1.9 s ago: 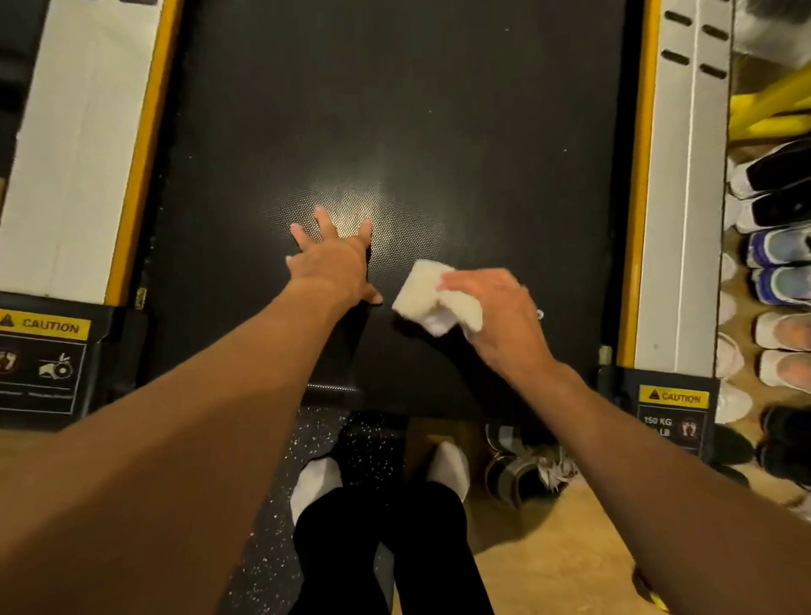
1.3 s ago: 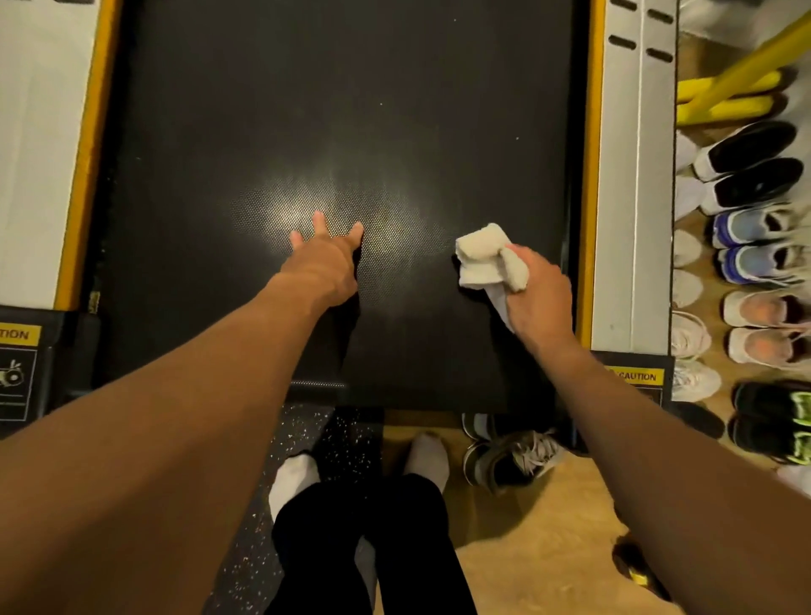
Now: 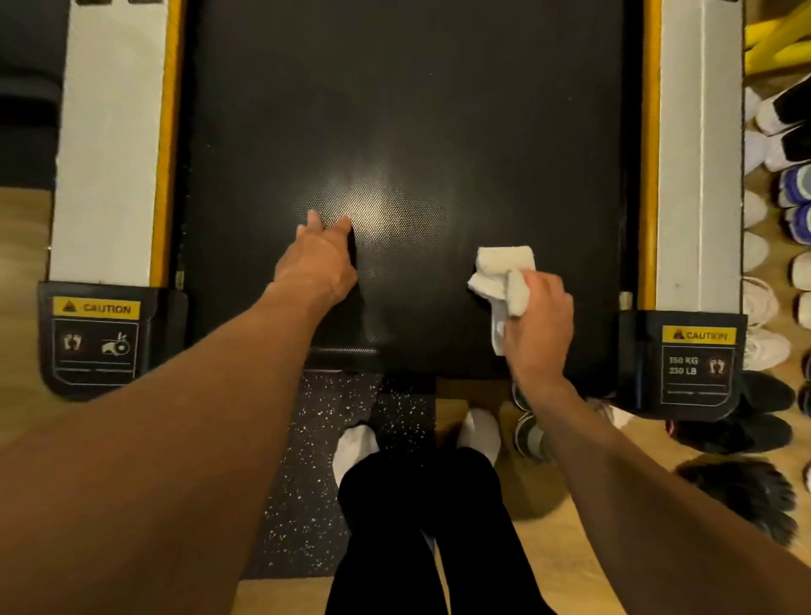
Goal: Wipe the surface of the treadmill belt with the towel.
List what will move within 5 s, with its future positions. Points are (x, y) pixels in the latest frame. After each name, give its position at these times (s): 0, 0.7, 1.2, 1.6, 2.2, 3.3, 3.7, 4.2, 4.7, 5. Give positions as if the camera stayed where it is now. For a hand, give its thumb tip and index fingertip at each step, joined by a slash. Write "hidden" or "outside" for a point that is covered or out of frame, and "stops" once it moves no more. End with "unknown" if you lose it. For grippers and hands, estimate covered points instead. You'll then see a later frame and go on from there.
white towel: (502, 281) (315, 279) (222, 265) (219, 279) (395, 289) (415, 290) (339, 312) (238, 363) (301, 299) (362, 353)
left hand: (338, 266)/(342, 213) (220, 299)/(241, 250) (162, 312)/(177, 254) (159, 304)/(186, 238) (242, 298)/(219, 253) (203, 281)/(152, 248) (197, 284)/(154, 243) (177, 304)/(154, 242) (197, 317)/(179, 249) (311, 318)/(325, 271)
right hand: (503, 302)/(521, 274) (331, 297)/(330, 270) (257, 295)/(229, 260) (239, 302)/(214, 274) (407, 258)/(438, 199) (412, 338)/(405, 301) (351, 353)/(330, 322) (254, 377)/(221, 365) (335, 336)/(298, 312) (402, 388)/(363, 366)

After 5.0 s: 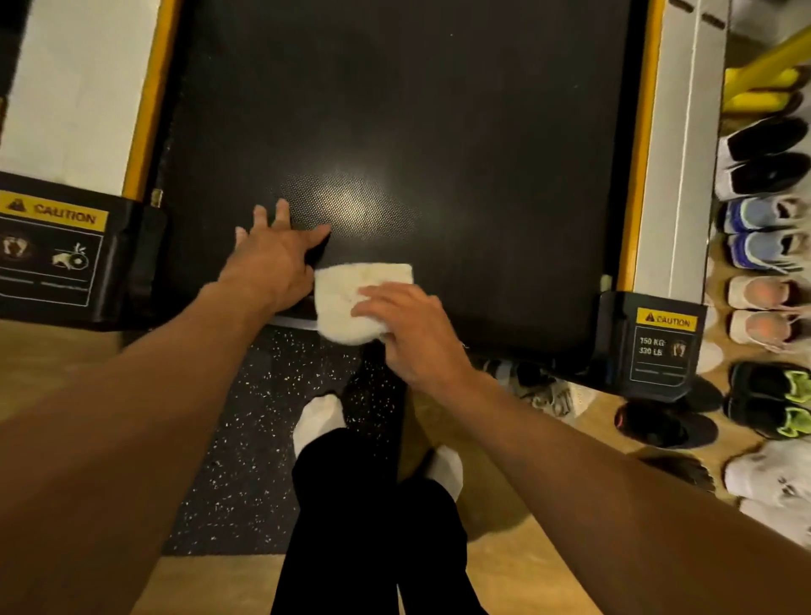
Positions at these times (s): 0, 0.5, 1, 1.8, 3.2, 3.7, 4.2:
white towel: (357, 299) (484, 265) (501, 291) (548, 303) (314, 363) (258, 300) (278, 332)
left hand: (305, 257)/(324, 212) (354, 288)/(381, 243) (353, 289)/(382, 244) (349, 292)/(378, 246) (252, 292)/(277, 246) (276, 254)/(256, 244) (304, 275)/(279, 252)
right hand: (394, 340)/(357, 312) (495, 314)/(481, 279) (506, 334)/(491, 306) (549, 346)/(543, 315) (314, 383)/(323, 360) (229, 312)/(270, 290) (287, 352)/(290, 313)

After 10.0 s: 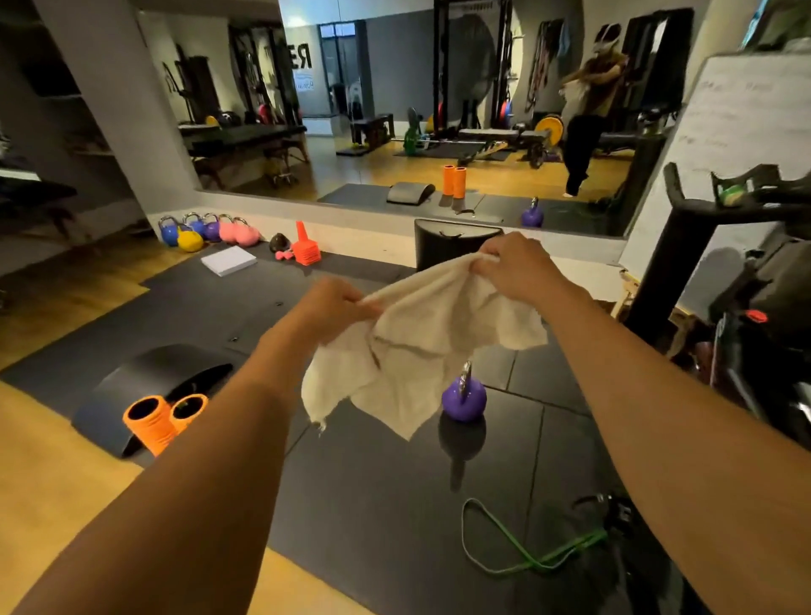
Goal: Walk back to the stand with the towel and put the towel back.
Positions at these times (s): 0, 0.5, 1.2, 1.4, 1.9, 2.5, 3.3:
white towel: (418, 340) (342, 246) (387, 167) (396, 175) (419, 175) (445, 190) (450, 224)
left hand: (381, 305)/(369, 321) (356, 202)/(360, 218) (381, 152)/(387, 143) (391, 163)/(391, 164) (411, 165)/(413, 163) (438, 188)/(439, 188) (445, 224)/(446, 224)
right hand: (471, 259)/(470, 267) (353, 211)/(348, 206) (394, 153)/(396, 157) (400, 157)/(402, 161) (425, 161)/(430, 166) (451, 191)/(451, 187) (457, 223)/(461, 226)

